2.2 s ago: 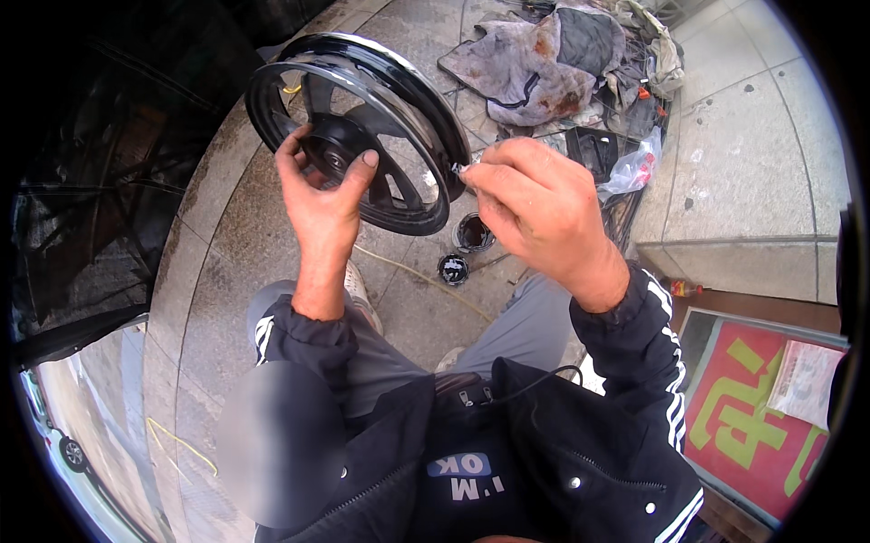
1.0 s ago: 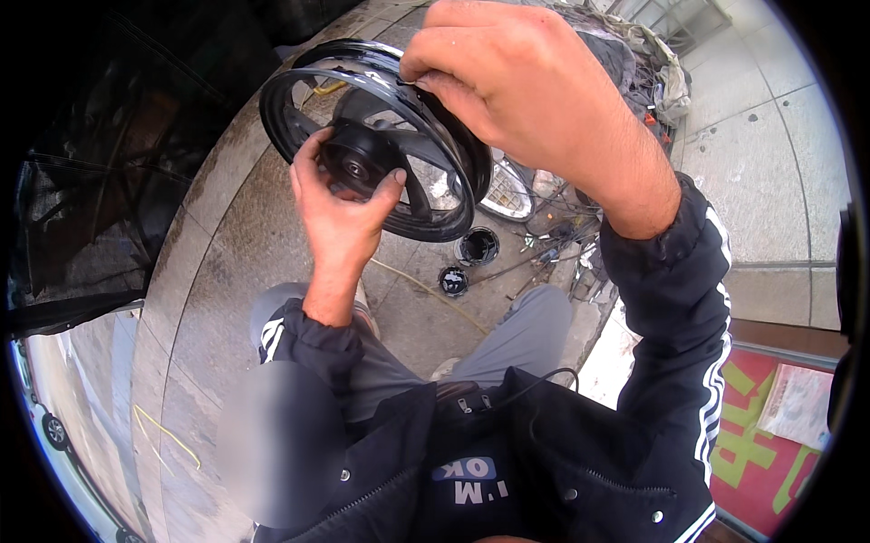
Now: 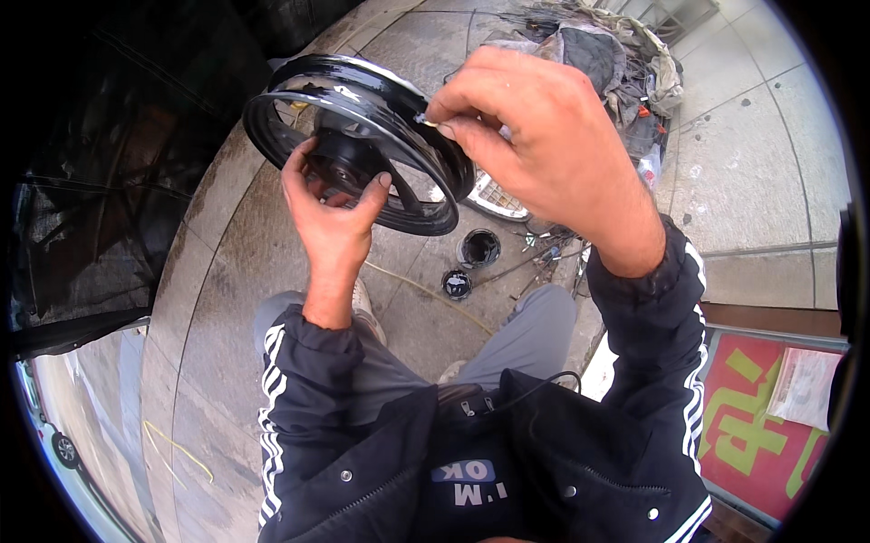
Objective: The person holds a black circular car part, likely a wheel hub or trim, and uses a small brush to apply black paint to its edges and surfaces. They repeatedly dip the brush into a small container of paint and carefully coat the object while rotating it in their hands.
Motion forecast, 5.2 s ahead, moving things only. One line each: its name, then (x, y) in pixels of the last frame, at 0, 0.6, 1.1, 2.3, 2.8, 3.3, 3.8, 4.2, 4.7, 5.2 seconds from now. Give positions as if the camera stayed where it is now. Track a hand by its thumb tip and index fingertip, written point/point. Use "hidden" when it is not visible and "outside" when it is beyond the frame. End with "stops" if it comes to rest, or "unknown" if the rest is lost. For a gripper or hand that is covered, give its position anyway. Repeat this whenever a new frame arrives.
black spoked wheel rim: (359, 144) (351, 134) (355, 134) (358, 128) (352, 131) (342, 137) (344, 137) (347, 136) (351, 141) (358, 140)
small paint brush: (426, 121) (431, 139) (402, 119) (457, 157) (442, 152) (424, 152) (400, 148) (428, 159) (441, 176) (459, 195)
right hand: (462, 123)/(451, 107) (456, 136)/(454, 124) (431, 110)/(431, 98) (484, 160)/(478, 151) (478, 169)/(473, 159) (464, 165)/(459, 155) (437, 151)/(427, 141) (466, 167)/(461, 156) (476, 190)/(472, 178) (487, 212)/(489, 207)

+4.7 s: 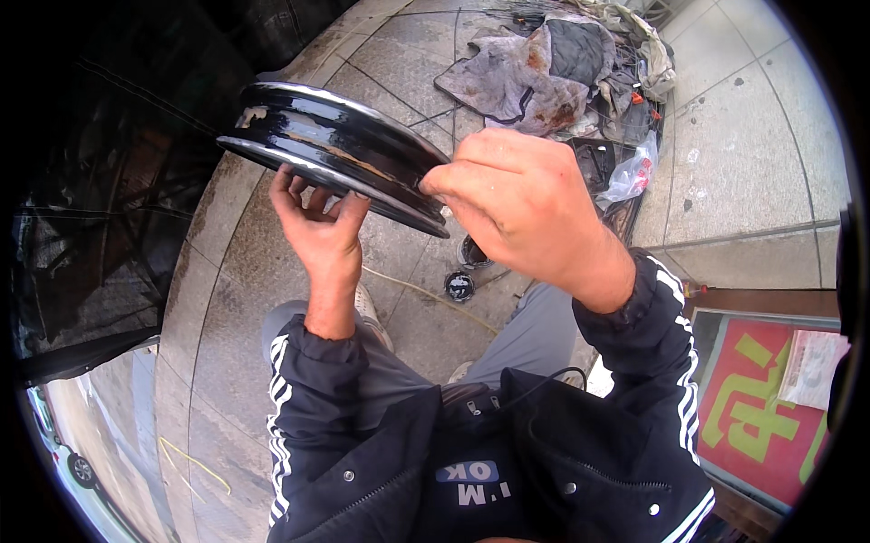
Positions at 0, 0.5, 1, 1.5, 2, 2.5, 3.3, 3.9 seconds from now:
black spoked wheel rim: (337, 156) (344, 155) (345, 156) (348, 152) (344, 149) (349, 156) (335, 195) (294, 221)
small paint brush: (420, 189) (440, 205) (456, 179) (356, 116) (429, 153) (460, 200) (448, 240) (487, 270)
left hand: (363, 190)/(291, 162) (363, 189)/(295, 161) (371, 189)/(298, 161) (387, 191)/(303, 154) (386, 190)/(301, 153) (369, 189)/(303, 160) (309, 207)/(342, 183) (243, 217)/(279, 173)
right hand: (457, 200)/(451, 188) (470, 220)/(471, 215) (497, 192)/(481, 178) (407, 106)/(379, 95) (474, 154)/(461, 149) (492, 209)/(480, 195) (474, 256)/(466, 240) (483, 271)/(483, 270)

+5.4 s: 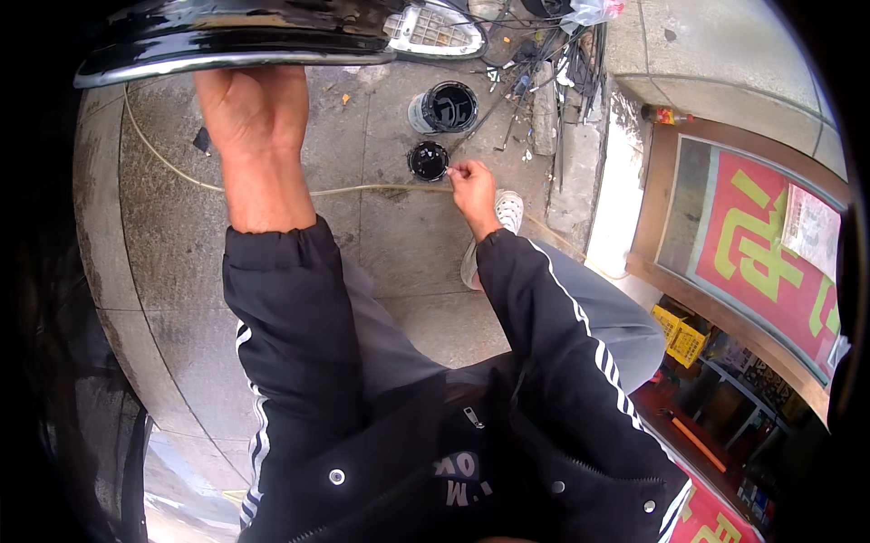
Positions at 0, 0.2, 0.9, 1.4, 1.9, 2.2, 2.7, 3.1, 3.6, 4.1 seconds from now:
black spoked wheel rim: (242, 27) (214, 67) (192, 92) (247, 65) (265, 51) (251, 48) (243, 43) stops
small paint brush: (447, 170) (432, 162) (424, 157) (459, 163) (383, 58) (251, 30) (192, 5) outside (323, 65) (324, 32)
left hand: (190, 34)/outside (155, 79)/(200, 31) (156, 102)/(197, 64) (222, 71)/(252, 48) (258, 64)/(240, 48) (274, 70)/(222, 56) (273, 66)/(209, 57) (278, 65)/(205, 56) (269, 59)/(206, 59) (273, 58)/(203, 62)
right hand: (449, 171)/(451, 170) (435, 162)/(438, 161) (423, 158)/(425, 156) (459, 166)/(458, 163) (410, 66)/(408, 40) (303, 23)/(273, 5) outside outside (380, 59)/(357, 50) (373, 24)/(347, 10)

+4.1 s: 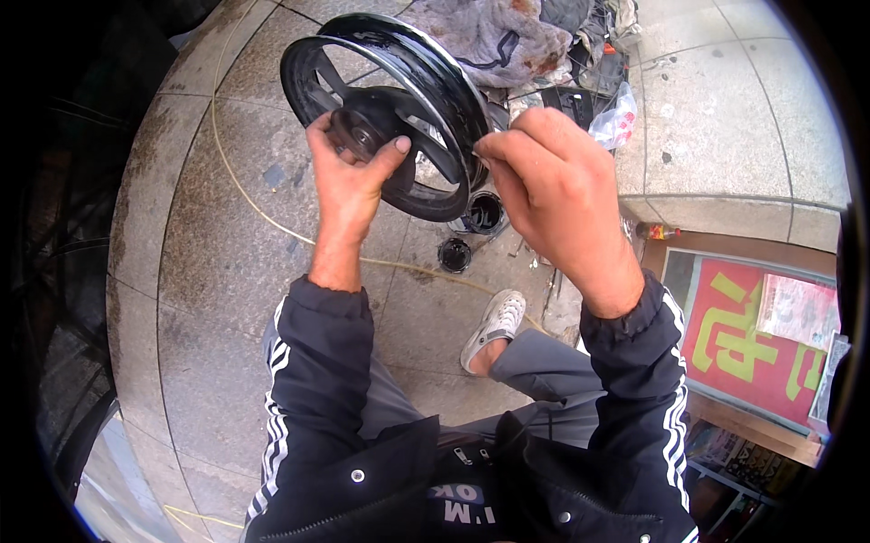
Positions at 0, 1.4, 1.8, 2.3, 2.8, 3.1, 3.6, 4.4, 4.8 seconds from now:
black spoked wheel rim: (387, 115) (395, 117) (398, 120) (403, 124) (405, 121) (395, 118) (315, 135) (356, 127) (368, 119)
small paint brush: (477, 152) (455, 144) (472, 206) (471, 195) (474, 146) (496, 234) (459, 251) (450, 256) (496, 259)
left hand: (409, 141)/(341, 112) (408, 145)/(363, 111) (401, 142)/(360, 114) (401, 137)/(370, 116) (411, 141)/(368, 108) (399, 144)/(349, 108) (301, 142)/(316, 131) (348, 137)/(338, 118) (371, 135)/(328, 115)
right hand: (501, 157)/(496, 147) (487, 147)/(480, 138) (498, 211)/(491, 205) (500, 212)/(489, 200) (501, 178)/(508, 172) (508, 246)/(510, 235) (464, 249)/(465, 248) (449, 255)/(451, 255) (502, 264)/(499, 259)

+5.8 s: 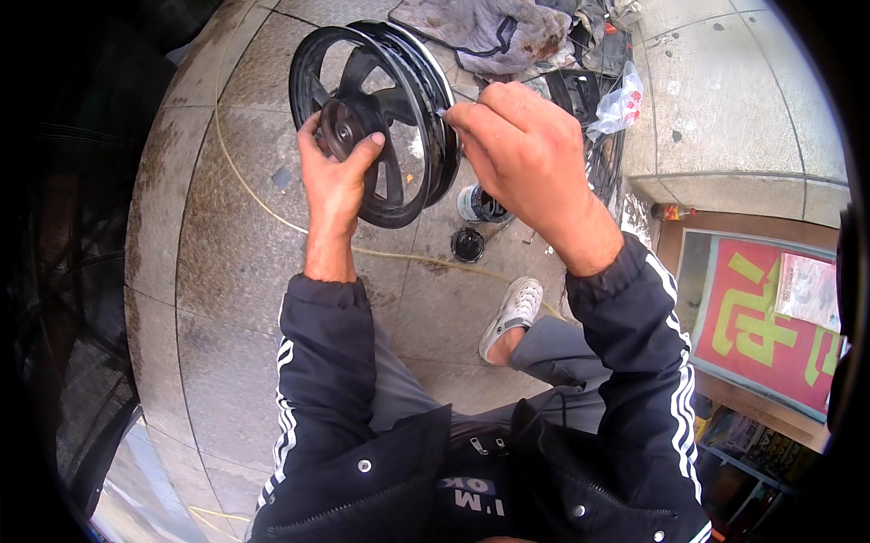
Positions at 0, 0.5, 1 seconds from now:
right hand: (470, 126)/(464, 116) (480, 149)/(472, 135) (470, 135)/(462, 123)

